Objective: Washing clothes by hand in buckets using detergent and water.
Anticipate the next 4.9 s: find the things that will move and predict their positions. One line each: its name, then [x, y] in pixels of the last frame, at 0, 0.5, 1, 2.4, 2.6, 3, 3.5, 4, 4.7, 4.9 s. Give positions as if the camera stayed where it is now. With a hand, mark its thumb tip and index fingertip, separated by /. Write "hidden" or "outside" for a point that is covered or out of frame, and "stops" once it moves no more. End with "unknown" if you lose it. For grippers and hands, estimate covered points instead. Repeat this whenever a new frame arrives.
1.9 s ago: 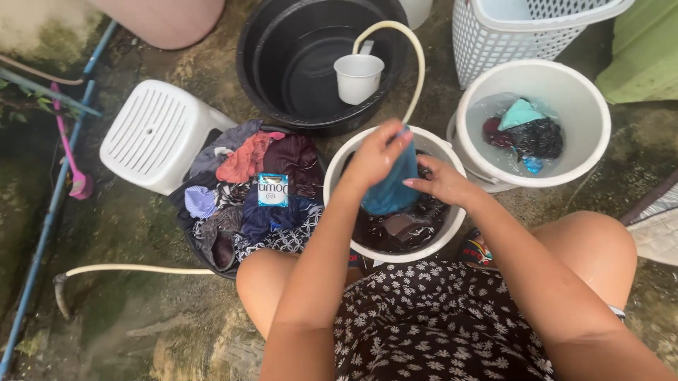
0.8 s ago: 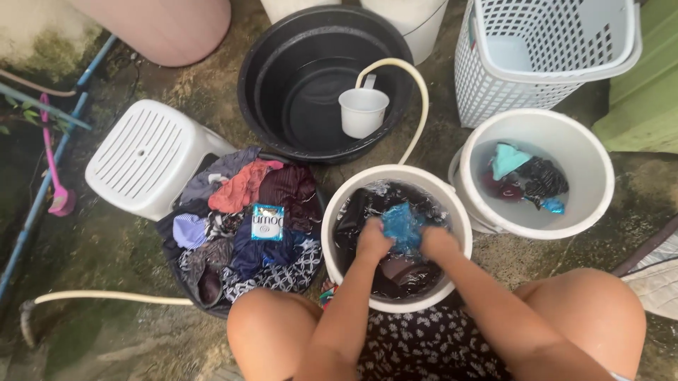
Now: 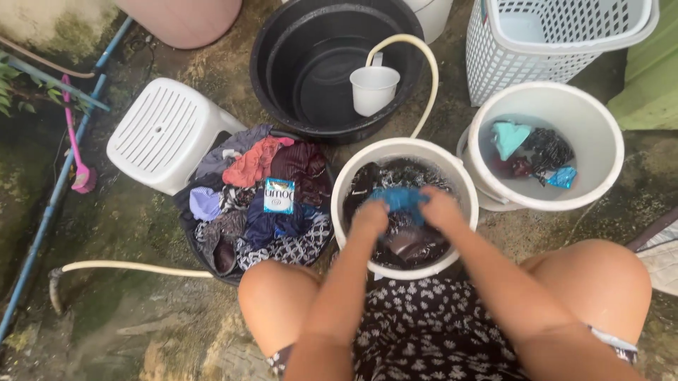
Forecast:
teal blue garment: [403, 201] [401, 184] [411, 157] [405, 172] [472, 149] [558, 161] [541, 166] stops
maroon and black garment: hidden hidden hidden hidden hidden hidden [412, 214] [396, 201] [415, 173] [396, 169]
left hand: [384, 208]/[382, 205] [365, 164]/[373, 167] [411, 144]/[409, 128] [387, 147]/[396, 150] [402, 156]/[403, 158] [390, 228]/[387, 219] [420, 193]/[415, 183] [371, 160]/[388, 165] [398, 151]/[396, 146] [386, 148]/[385, 144]
right hand: [419, 206]/[422, 193] [442, 168]/[450, 163] [439, 133]/[423, 138] [413, 153]/[413, 163] [494, 128]/[499, 146] [560, 151]/[584, 139] [430, 184]/[428, 193] [404, 165]/[391, 173] [431, 147]/[424, 146] [403, 155]/[420, 137]

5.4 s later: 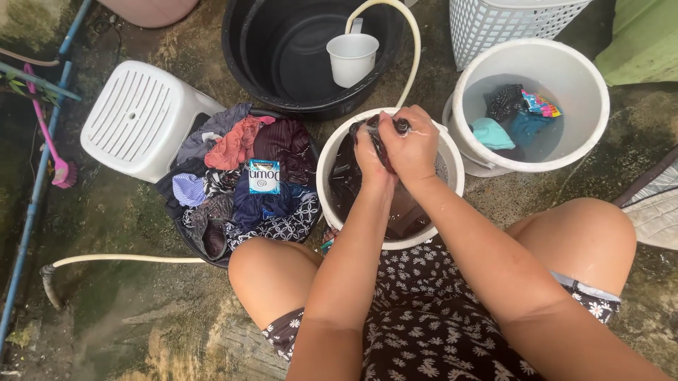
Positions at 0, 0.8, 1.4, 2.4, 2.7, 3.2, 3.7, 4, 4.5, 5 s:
maroon and black garment: [383, 138] [527, 133] hidden hidden hidden hidden hidden hidden hidden hidden
small black garment: hidden [405, 186] [411, 151] [541, 131] stops
dark brown-black garment: hidden hidden hidden hidden [402, 196] [406, 168] [413, 144] [404, 177] [417, 164] [383, 127]
brown padded bra: [406, 217] [406, 217] [406, 217] [406, 217] [420, 180] [411, 191] [399, 203] [391, 212] stops
left hand: [367, 121]/[381, 118] [399, 193]/[392, 183] [415, 116]/[406, 100] [385, 209]/[381, 200] [397, 183]/[394, 171] [417, 123]/[423, 115] [371, 128]/[368, 122] [392, 194]/[389, 176] [397, 161]/[407, 143] [358, 121]/[368, 115]
right hand: [384, 116]/[395, 124] [472, 145]/[471, 143] [429, 138]/[403, 148] [432, 219]/[422, 198] [439, 177]/[435, 166] [425, 176]/[417, 153] [460, 119]/[453, 113] [420, 176]/[423, 164] [438, 140]/[423, 153] [376, 133]/[399, 110]

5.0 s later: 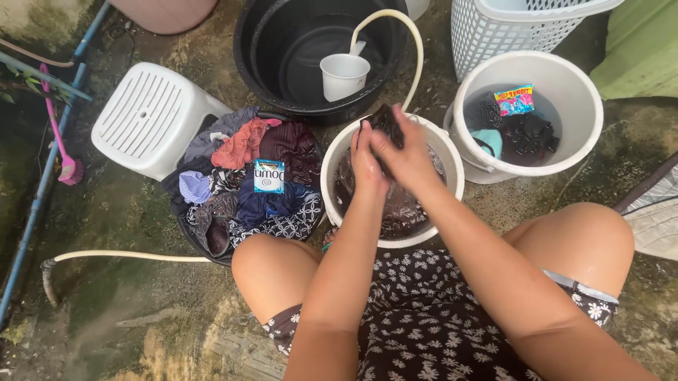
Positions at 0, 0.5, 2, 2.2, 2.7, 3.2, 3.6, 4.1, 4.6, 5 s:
dark brown-black garment: [386, 127] [392, 144] [526, 141] [526, 141] [526, 141] [526, 141] hidden hidden hidden hidden
brown padded bra: [393, 198] [393, 198] [402, 118] [402, 121] [414, 116] [416, 115] [551, 77] [520, 137] stops
black padded bra: hidden hidden hidden hidden hidden hidden [367, 170] [379, 189] [402, 118] [405, 102]
left hand: [362, 122]/[371, 118] [373, 133]/[384, 129] [392, 112]/[386, 106] [391, 114]/[392, 114] [377, 128]/[388, 119] [399, 133]/[406, 127] [383, 171]/[360, 160] [381, 214]/[358, 198] [410, 132]/[399, 100] [408, 107]/[393, 96]
right hand: [379, 133]/[401, 112] [387, 130]/[399, 133] [393, 119]/[403, 117] [396, 115]/[401, 115] [435, 84]/[439, 81] [444, 94]/[440, 88] [595, 50]/[618, 50] [451, 159]/[462, 124] [416, 112]/[399, 86] [417, 78]/[411, 92]

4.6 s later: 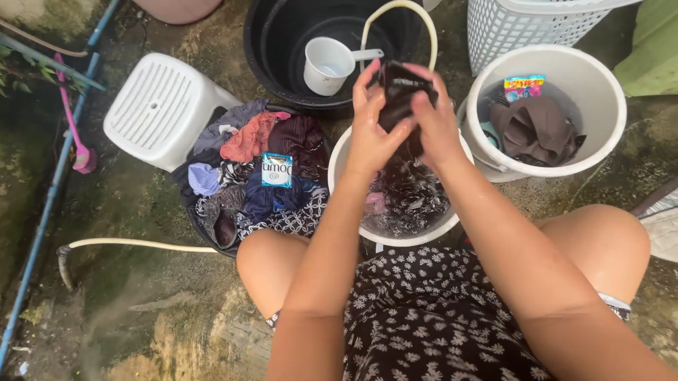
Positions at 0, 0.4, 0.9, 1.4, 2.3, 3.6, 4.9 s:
black padded bra: [402, 104] [410, 87] [407, 121] [407, 126] [530, 114] [519, 102] [519, 102]
pink garment with black trim: [375, 201] [375, 201] [375, 201] [375, 201] hidden [403, 127] [565, 118]
large black garment with white label: hidden hidden hidden hidden hidden [405, 202] [394, 92]
left hand: [414, 119]/[403, 85] [412, 93]/[397, 81] [348, 125]/[374, 110] [373, 112]/[392, 121] [379, 192]/[379, 180] [387, 118]/[393, 124] unknown
right hand: [420, 98]/[403, 70] [423, 61]/[417, 77] [431, 67]/[424, 82] [427, 91]/[429, 107] [547, 122]/[569, 107] [398, 115]/[402, 127] [494, 25]/[486, 22]

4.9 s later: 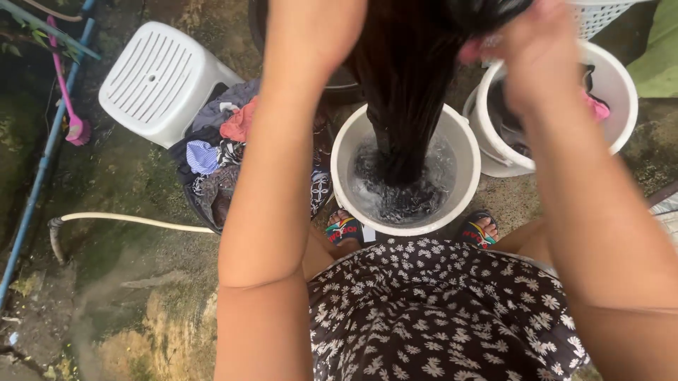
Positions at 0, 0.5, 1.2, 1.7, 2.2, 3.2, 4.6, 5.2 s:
large black garment with white label: [408, 74] [406, 129] [403, 165] [412, 169] [406, 181] [399, 177] [409, 159] [422, 108]
right hand: [515, 12]/[507, 8] [482, 95]/[483, 90] [410, 159]/[412, 160] [435, 161]/[430, 161] [428, 173]/[436, 176] [421, 191]/[425, 178] [434, 158]/[441, 141] [438, 98]/[437, 80]

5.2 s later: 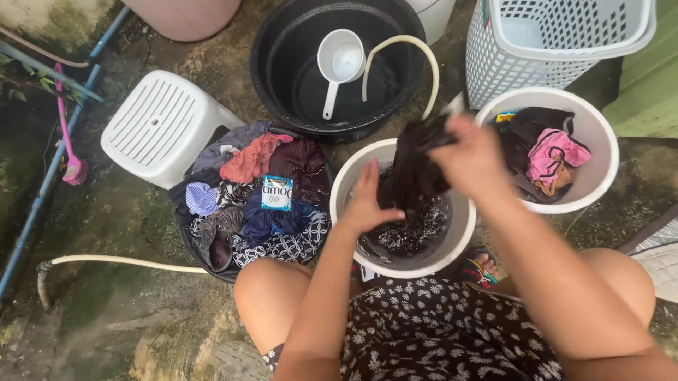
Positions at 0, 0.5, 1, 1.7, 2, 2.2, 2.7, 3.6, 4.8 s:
large black garment with white label: [418, 164] [417, 182] [413, 176] [398, 184] [402, 188] [404, 188] [560, 142] [543, 151] [543, 151]
black cloth: hidden hidden hidden hidden hidden hidden [419, 204] [397, 245] [400, 162]
left hand: [406, 211]/[377, 157] [390, 144]/[391, 135] [391, 160]/[407, 152] [372, 167]/[380, 156] [377, 168]/[389, 164] [389, 168]/[399, 164] [412, 217]/[407, 177] [387, 241]/[396, 232] [386, 144]/[388, 145]
right hand: [433, 155]/[431, 138] [465, 186]/[474, 178] [447, 167]/[422, 166] [444, 159]/[407, 162] [445, 155]/[427, 158] [450, 156]/[438, 160] [633, 134]/[606, 123] [498, 188]/[488, 182] [410, 138]/[409, 146]

